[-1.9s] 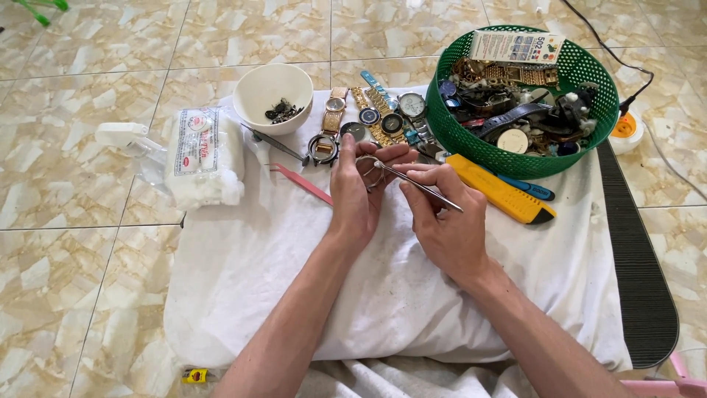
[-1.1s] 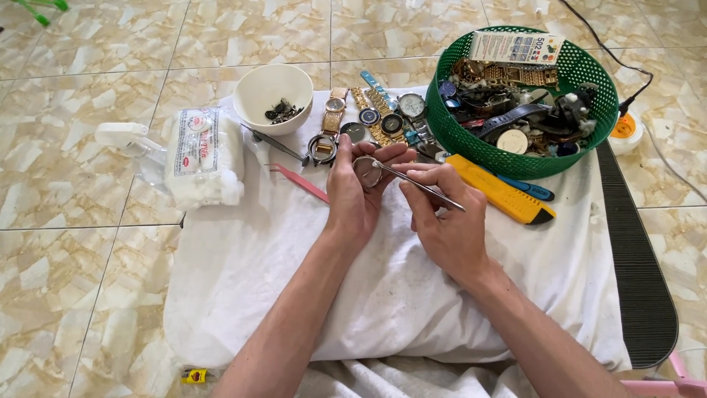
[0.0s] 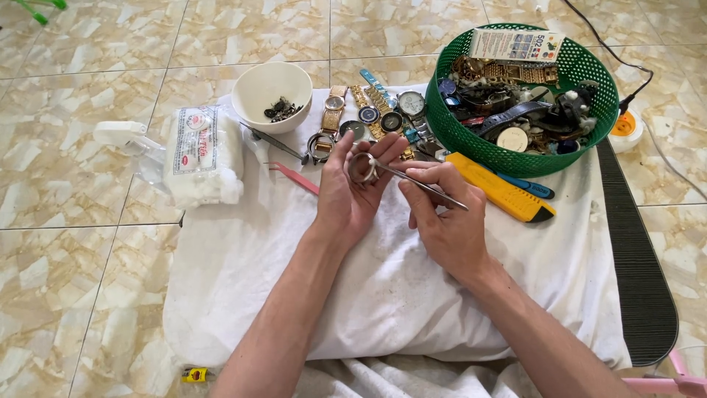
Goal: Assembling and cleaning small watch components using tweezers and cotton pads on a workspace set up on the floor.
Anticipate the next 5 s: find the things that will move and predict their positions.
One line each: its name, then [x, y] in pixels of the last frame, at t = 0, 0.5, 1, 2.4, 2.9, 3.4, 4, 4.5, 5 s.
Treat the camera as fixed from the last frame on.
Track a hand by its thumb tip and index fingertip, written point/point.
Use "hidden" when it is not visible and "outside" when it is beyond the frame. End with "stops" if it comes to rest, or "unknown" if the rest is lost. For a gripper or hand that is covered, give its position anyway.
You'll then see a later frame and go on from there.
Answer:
round silver watch case: [361, 167] [367, 174] [364, 169] [376, 157] [381, 156] [391, 149] [396, 153] [391, 156] [392, 164]
metal tweezers with cotton tip: [422, 186] [425, 191] [426, 192] [442, 175] [443, 176] [451, 170] [459, 164] [456, 165] [450, 166]
left hand: [343, 130]/[361, 145] [350, 131]/[362, 144] [347, 130]/[357, 143] [413, 169]/[388, 154] [403, 146]/[379, 143] [413, 159]/[391, 126] [419, 170]/[402, 131] [416, 174]/[398, 131] [390, 147]/[392, 131]
right hand: [403, 180]/[404, 174] [404, 185]/[403, 176] [407, 189]/[404, 178] [428, 166]/[431, 164] [426, 168]/[429, 165] [437, 161]/[441, 160] [444, 155]/[450, 157] [438, 156]/[442, 155] [433, 158]/[438, 157]

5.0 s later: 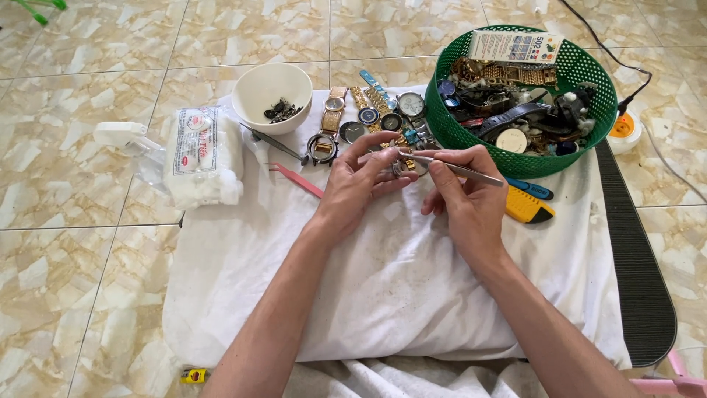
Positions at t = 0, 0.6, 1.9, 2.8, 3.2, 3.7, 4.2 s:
round silver watch case: [393, 165] [382, 172] [383, 173] [381, 175] [381, 174] [379, 165] [387, 157]
metal tweezers with cotton tip: [452, 168] [460, 162] [458, 167] [459, 167] [460, 167] [465, 160] [466, 160]
left hand: [392, 148]/[394, 132] [389, 148]/[390, 146] [392, 152]/[396, 153] [392, 153]/[395, 154] [394, 154]/[397, 155] [385, 185]/[384, 127] [394, 183]/[391, 130]
right hand: [435, 160]/[439, 158] [446, 154]/[451, 156] [446, 157]/[449, 158] [447, 158]/[449, 158] [447, 158]/[451, 159] [456, 153]/[462, 154] [458, 152]/[463, 154]

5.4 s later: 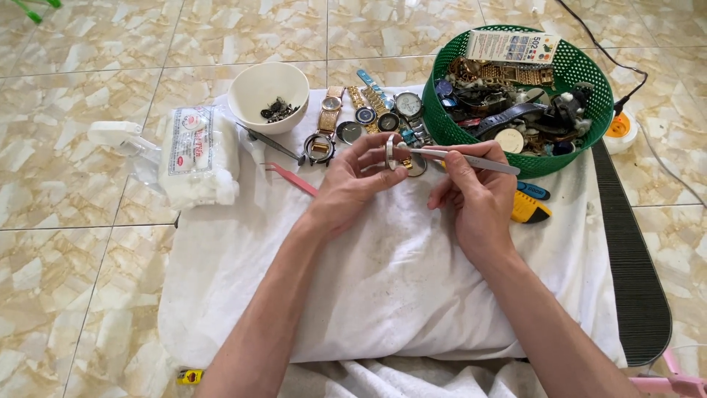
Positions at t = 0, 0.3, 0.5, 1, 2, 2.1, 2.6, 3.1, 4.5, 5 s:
metal tweezers with cotton tip: [464, 159] [465, 160] [462, 160] [459, 161] [454, 165] [454, 165] [453, 164] stops
left hand: [407, 174]/[397, 132] [401, 172]/[396, 127] [394, 176]/[399, 131] [380, 149]/[396, 136] [390, 150]/[398, 145] [390, 150]/[399, 146] [387, 149]/[398, 146] [390, 152]/[399, 148] [394, 159]/[394, 148] [395, 161]/[395, 147]
right hand: [454, 152]/[461, 154] [457, 151]/[464, 154] [453, 152]/[460, 154] [446, 154]/[451, 155] [440, 156]/[443, 157] stops

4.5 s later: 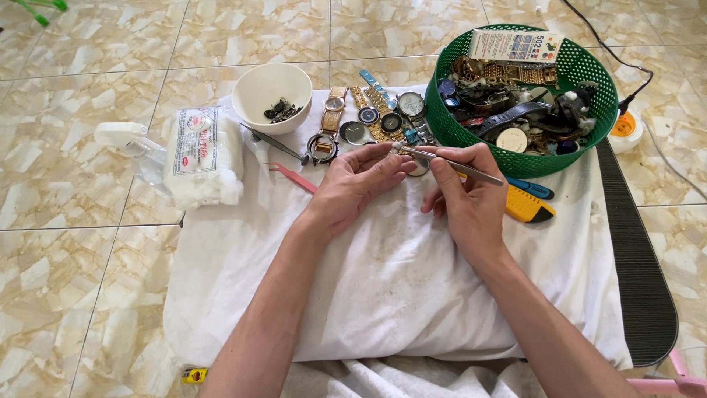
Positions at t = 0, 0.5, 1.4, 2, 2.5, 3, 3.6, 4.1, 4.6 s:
left hand: [395, 159]/[394, 148] [396, 161]/[395, 147] [397, 163]/[396, 146] [392, 160]/[390, 141] [392, 164]/[390, 139] [406, 183]/[385, 133] [405, 178]/[390, 131] [399, 160]/[394, 131] [394, 164]/[399, 142]

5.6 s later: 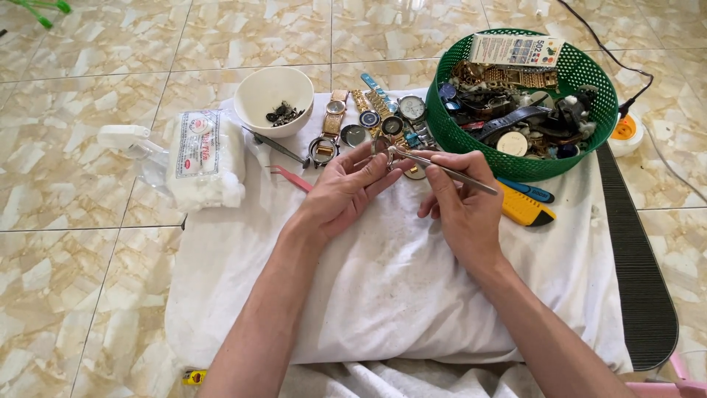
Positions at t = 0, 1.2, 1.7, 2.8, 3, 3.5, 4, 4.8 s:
round silver watch case: [381, 151] [394, 160] [395, 160] [395, 161] [387, 152] [396, 162] [394, 164] [391, 159]
metal tweezers with cotton tip: [446, 171] [446, 177] [446, 176] [447, 175] [446, 176] [442, 176] [439, 176] [433, 188]
left hand: [380, 159]/[388, 142] [392, 164]/[396, 131] [394, 166]/[397, 130] [399, 170]/[398, 134] [390, 159]/[390, 124] [390, 158]/[398, 133] [376, 145]/[402, 140] [369, 146]/[391, 133]
right hand: [432, 164]/[436, 161] [422, 165]/[426, 162] [425, 163]/[427, 159] [425, 165]/[428, 161] [427, 168]/[429, 166] [418, 170]/[422, 164] [417, 170]/[418, 164] [415, 178]/[408, 168]

